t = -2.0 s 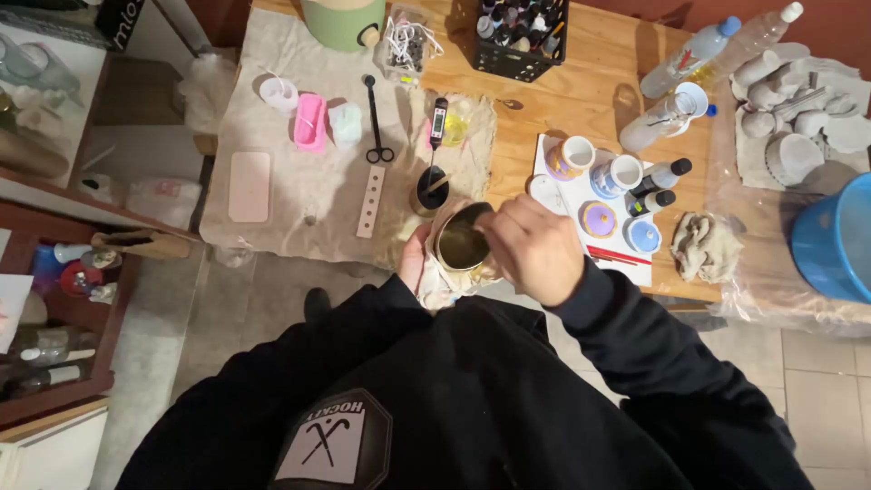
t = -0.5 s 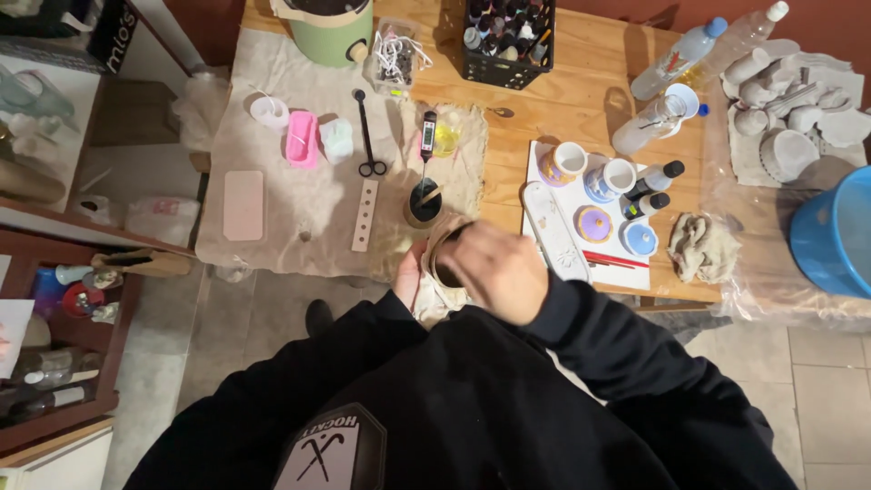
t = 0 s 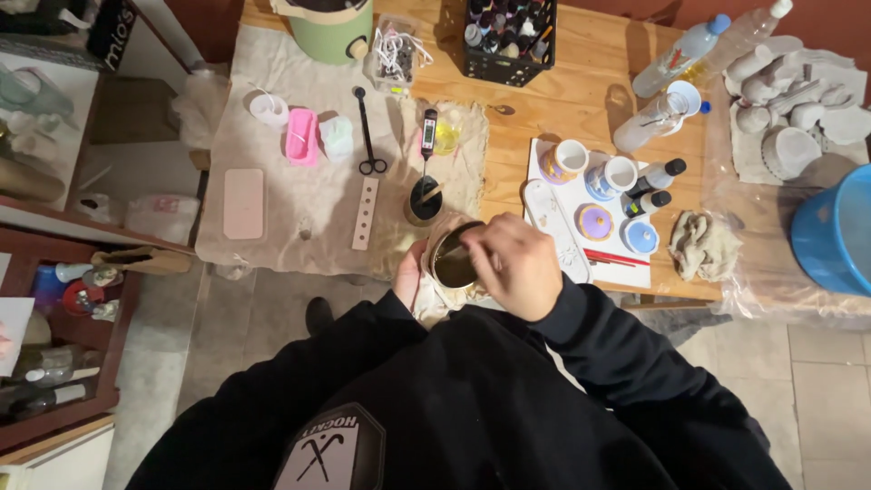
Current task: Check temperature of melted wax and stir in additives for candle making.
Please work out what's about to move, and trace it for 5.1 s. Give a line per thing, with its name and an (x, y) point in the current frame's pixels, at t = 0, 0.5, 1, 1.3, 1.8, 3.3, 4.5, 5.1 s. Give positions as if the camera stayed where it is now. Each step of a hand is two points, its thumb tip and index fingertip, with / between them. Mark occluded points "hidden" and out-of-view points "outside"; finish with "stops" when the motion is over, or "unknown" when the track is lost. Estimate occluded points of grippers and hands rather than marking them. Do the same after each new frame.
metal pouring pitcher: (455, 255) (469, 268) (463, 266) (448, 249) (453, 256) stops
wooden stir stick: (457, 249) (475, 246) (468, 247) (453, 228) (461, 240) hidden (470, 239) (468, 264)
stained white rag: (437, 297) (439, 314) (438, 306) (433, 295) (437, 297) (427, 288) stops
left hand: (432, 234)/(470, 234) (436, 244)/(468, 244) (429, 245)/(455, 242) (419, 235)/(447, 231) (424, 239)/(454, 235) (415, 233)/(443, 225) stops
right hand: (470, 244)/(469, 239) (450, 302)/(500, 232) (463, 308)/(528, 219) (465, 296)/(477, 249) (499, 287)/(500, 264) (465, 269)/(465, 265) (482, 243)/(491, 241) (476, 258)/(481, 257)

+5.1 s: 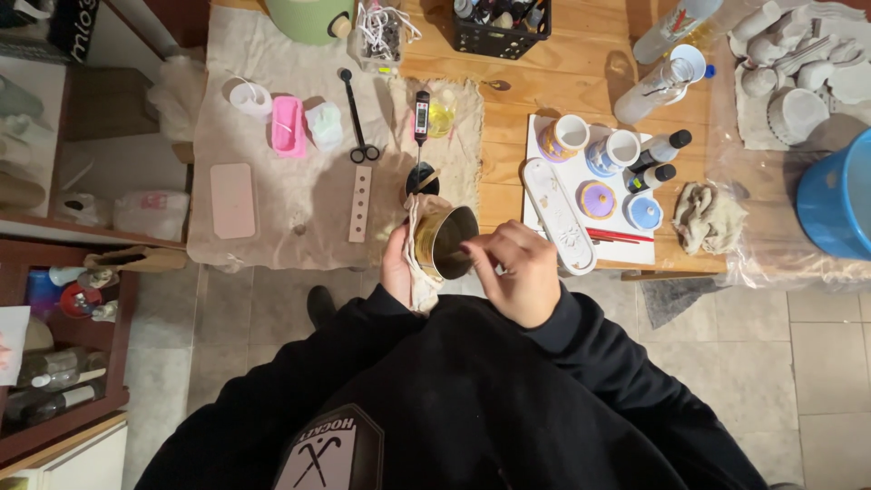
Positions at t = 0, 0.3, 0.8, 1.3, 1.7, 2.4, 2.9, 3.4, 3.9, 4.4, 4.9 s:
wooden stir stick: (457, 253) (455, 230) (459, 253) (437, 268) (446, 253) (460, 228) (447, 261) (452, 237) (456, 233) (451, 260) (450, 232)
right hand: (466, 247)/(471, 246) (469, 239)/(478, 236) (470, 249)/(472, 247) (447, 270)/(450, 264) (460, 236)/(469, 233) (471, 232)/(484, 235) (460, 257)/(462, 256) (463, 244)/(474, 245) (467, 238)/(475, 236) (459, 255)/(463, 255) (462, 243)/(474, 242)

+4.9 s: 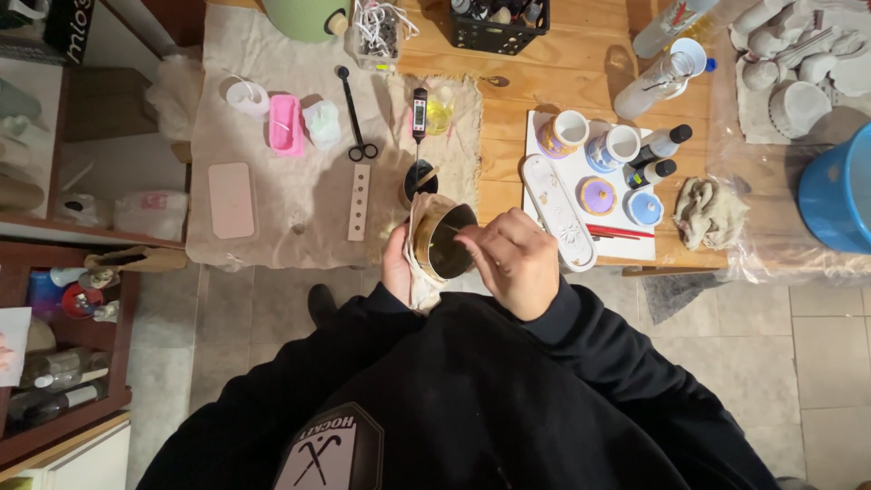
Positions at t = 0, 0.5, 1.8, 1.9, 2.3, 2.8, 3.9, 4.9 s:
metal pouring pitcher: (446, 241) (446, 241) (443, 242) (444, 245) (443, 249) (444, 282) (461, 226) (455, 226)
wooden stir stick: (449, 230) (456, 247) hidden hidden (450, 231) (448, 260) (462, 213) hidden
stained white rag: (423, 283) (422, 283) (422, 287) (424, 289) (427, 295) (424, 333) (404, 287) (324, 213)
left hand: (404, 221)/(436, 210) (403, 220)/(438, 210) (401, 223)/(439, 212) (406, 223)/(442, 214) (408, 226)/(442, 216) (424, 275)/(431, 265) (392, 274)/(396, 270) (393, 172)/(389, 151)
right hand: (461, 242)/(473, 240) (466, 244)/(472, 241) (459, 236)/(467, 234) (457, 226)/(461, 218) (447, 264)/(490, 179) (430, 311)/(461, 243) (451, 254)/(470, 201) (454, 191)/(453, 181)

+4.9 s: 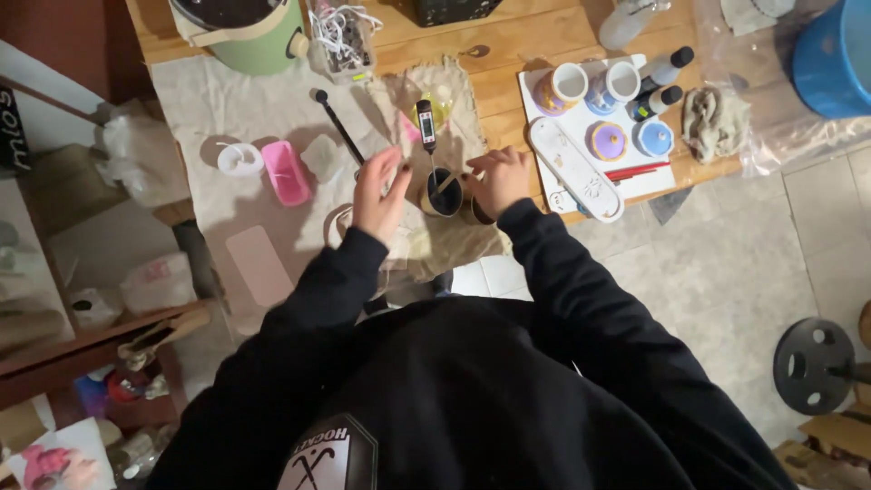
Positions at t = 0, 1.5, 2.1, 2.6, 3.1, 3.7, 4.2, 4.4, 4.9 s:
digital probe thermometer: (426, 125) (439, 146) (442, 146) (440, 146) (437, 147) (429, 142) (432, 125) stops
wooden stir stick: (446, 182) (456, 193) (460, 214) (459, 215) (457, 214) (441, 182) stops
left hand: (408, 172)/(397, 149) (426, 133)/(433, 118) (430, 132)/(436, 118) (429, 132)/(436, 118) (427, 133)/(435, 119) (417, 126)/(424, 116) (400, 127)/(404, 119) (423, 131)/(419, 102) (448, 131)/(435, 103)
right hand: (472, 174)/(469, 164) (465, 199)/(464, 195) (470, 218)/(469, 216) (469, 223)/(468, 220) (472, 217)/(472, 216) (492, 150)/(487, 138) (445, 108)/(443, 83) (443, 110)/(453, 89) (451, 118)/(434, 99)

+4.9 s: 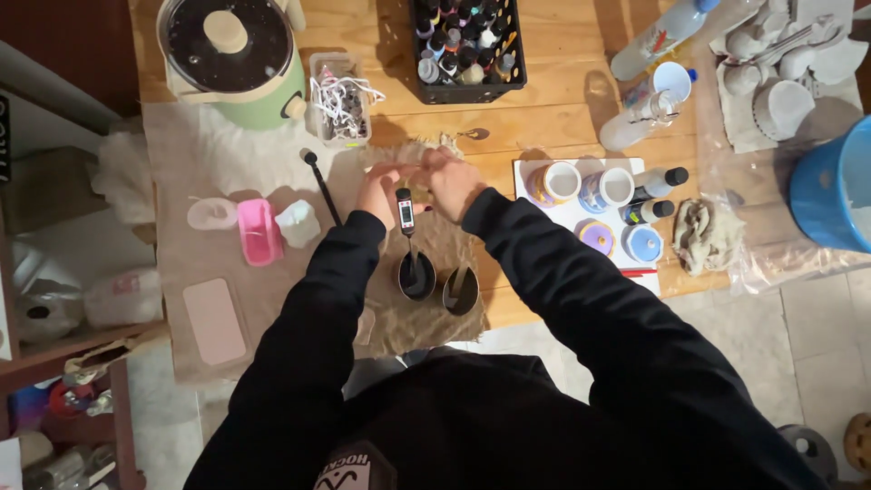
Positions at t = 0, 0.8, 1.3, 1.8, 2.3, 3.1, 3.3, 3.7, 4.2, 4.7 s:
clear plastic pipette: hidden (417, 166) (440, 174) (460, 180) (469, 140) (418, 167) (422, 162) (433, 153) (474, 155) (420, 265)
left hand: (425, 203)/(416, 172) (423, 205)/(414, 166) (416, 205)/(412, 159) (380, 211)/(383, 182) (352, 284)/(358, 253) (325, 319)/(333, 290) stops
right hand: (428, 192)/(413, 172) (424, 193)/(426, 168) (448, 252)/(452, 226) (473, 200)/(481, 192) (507, 114)/(502, 111) (415, 164)/(427, 160) (419, 160)/(427, 154) (449, 127)/(452, 128) (513, 128)/(510, 142) (424, 258)/(426, 256)

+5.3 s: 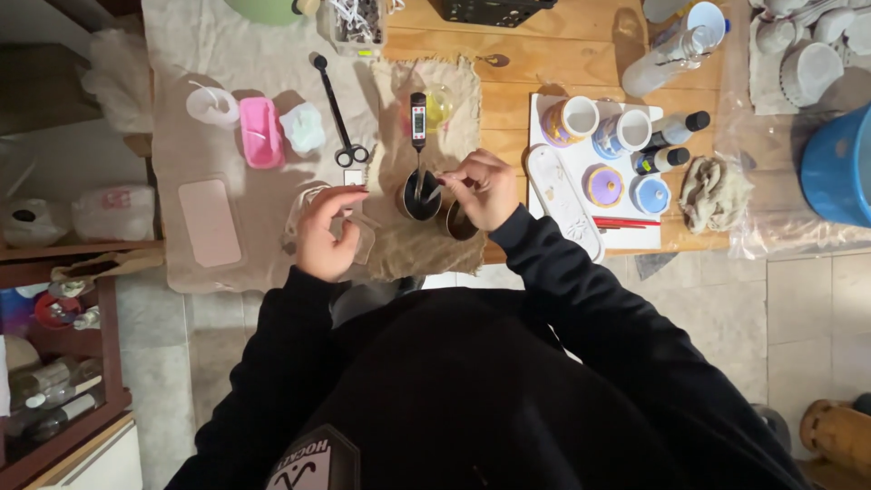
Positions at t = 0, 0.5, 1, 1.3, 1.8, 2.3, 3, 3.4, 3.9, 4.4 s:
clear plastic pipette: (437, 191) (440, 191) (448, 185) (499, 149) (453, 154) hidden hidden hidden hidden hidden
right hand: (445, 181)/(447, 178) (446, 183)/(452, 180) (471, 163)/(473, 165) (527, 137)/(521, 136) (463, 157)/(465, 148) (439, 185)/(436, 169) (453, 90)/(439, 62) (454, 96)/(441, 68) (443, 101)/(454, 77) (470, 83)/(468, 79)

